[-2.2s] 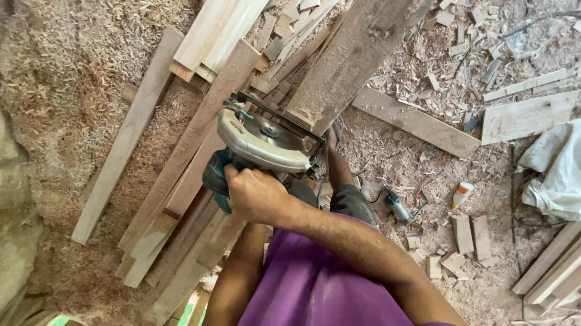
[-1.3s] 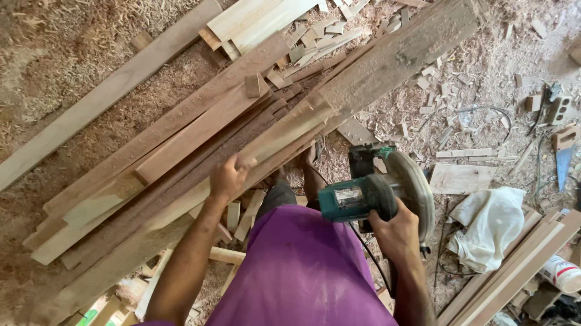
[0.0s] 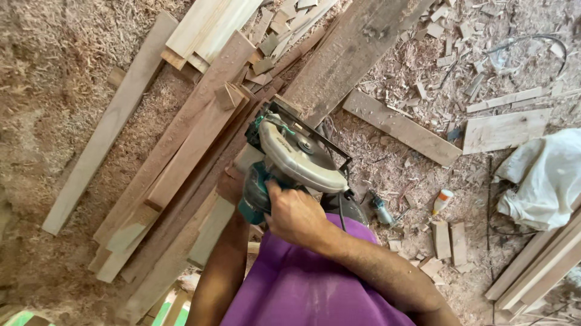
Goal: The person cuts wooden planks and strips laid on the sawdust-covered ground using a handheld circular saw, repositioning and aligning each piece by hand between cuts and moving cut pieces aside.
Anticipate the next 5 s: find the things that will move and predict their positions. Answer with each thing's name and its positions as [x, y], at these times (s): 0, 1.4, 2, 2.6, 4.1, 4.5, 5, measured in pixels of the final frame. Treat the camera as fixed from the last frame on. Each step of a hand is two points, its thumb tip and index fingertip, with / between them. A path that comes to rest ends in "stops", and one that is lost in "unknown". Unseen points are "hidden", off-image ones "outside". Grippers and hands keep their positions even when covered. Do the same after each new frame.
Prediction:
teal and silver circular saw: [290, 163] [279, 156] [270, 148] [248, 135] [376, 209] [368, 215] [351, 202]
pale cream wooden plank: [241, 181] [237, 178] [232, 180] [236, 180] [231, 150] [204, 38] [204, 38]
short pinkish-tan wooden plank: [237, 187] [237, 187] [237, 187] [237, 187] [237, 187] [237, 187] [243, 177]
left hand: [227, 166]/[234, 162] [271, 159]/[251, 156] [255, 171]/[249, 164] [239, 159]/[237, 155] [241, 156]/[208, 119] [275, 113]/[222, 79] [270, 169]/[248, 145]
right hand: [267, 216]/[273, 186] [254, 209]/[257, 181] [241, 205]/[246, 174] [220, 177]/[222, 164] [372, 223]/[374, 211] [368, 228]/[368, 218] [349, 223]/[351, 204]

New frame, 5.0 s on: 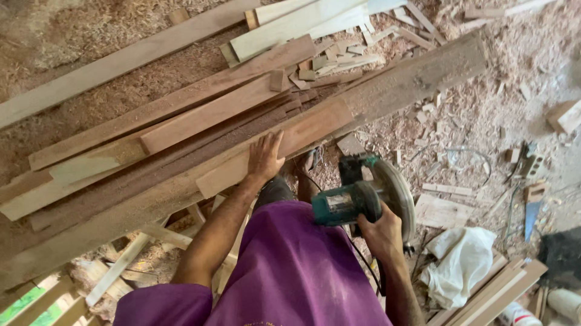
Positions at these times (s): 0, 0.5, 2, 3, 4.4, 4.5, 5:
teal and silver circular saw: [366, 199] [338, 166] [332, 149] [325, 137] [395, 201] [393, 198] [340, 168]
short pinkish-tan wooden plank: [275, 148] [277, 146] [306, 134] [307, 128] [273, 150] [266, 144] [261, 154]
left hand: [286, 158]/[280, 128] [267, 130]/[260, 122] [326, 144]/[324, 131] [323, 128]/[312, 119] [281, 149]/[281, 131] [274, 141]/[271, 131] [257, 132]/[254, 134]
right hand: [360, 215]/[363, 202] [323, 192]/[331, 177] [302, 180]/[313, 159] [294, 165]/[303, 146] [382, 213]/[386, 206] [383, 211]/[385, 203] [332, 195]/[338, 178]

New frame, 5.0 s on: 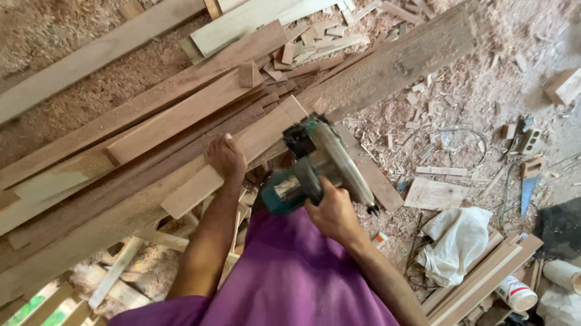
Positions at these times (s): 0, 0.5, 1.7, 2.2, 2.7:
teal and silver circular saw: [316, 170] [288, 160] [280, 146] stops
left hand: [229, 132]/[228, 134] [222, 141]/[224, 136] [231, 143]/[227, 137] [235, 142]/[228, 136] [241, 142]/[231, 134]
right hand: [308, 200]/[315, 181] [262, 198]/[274, 181] [248, 186]/[258, 160] [246, 187]/[255, 160] [244, 185]/[253, 159]

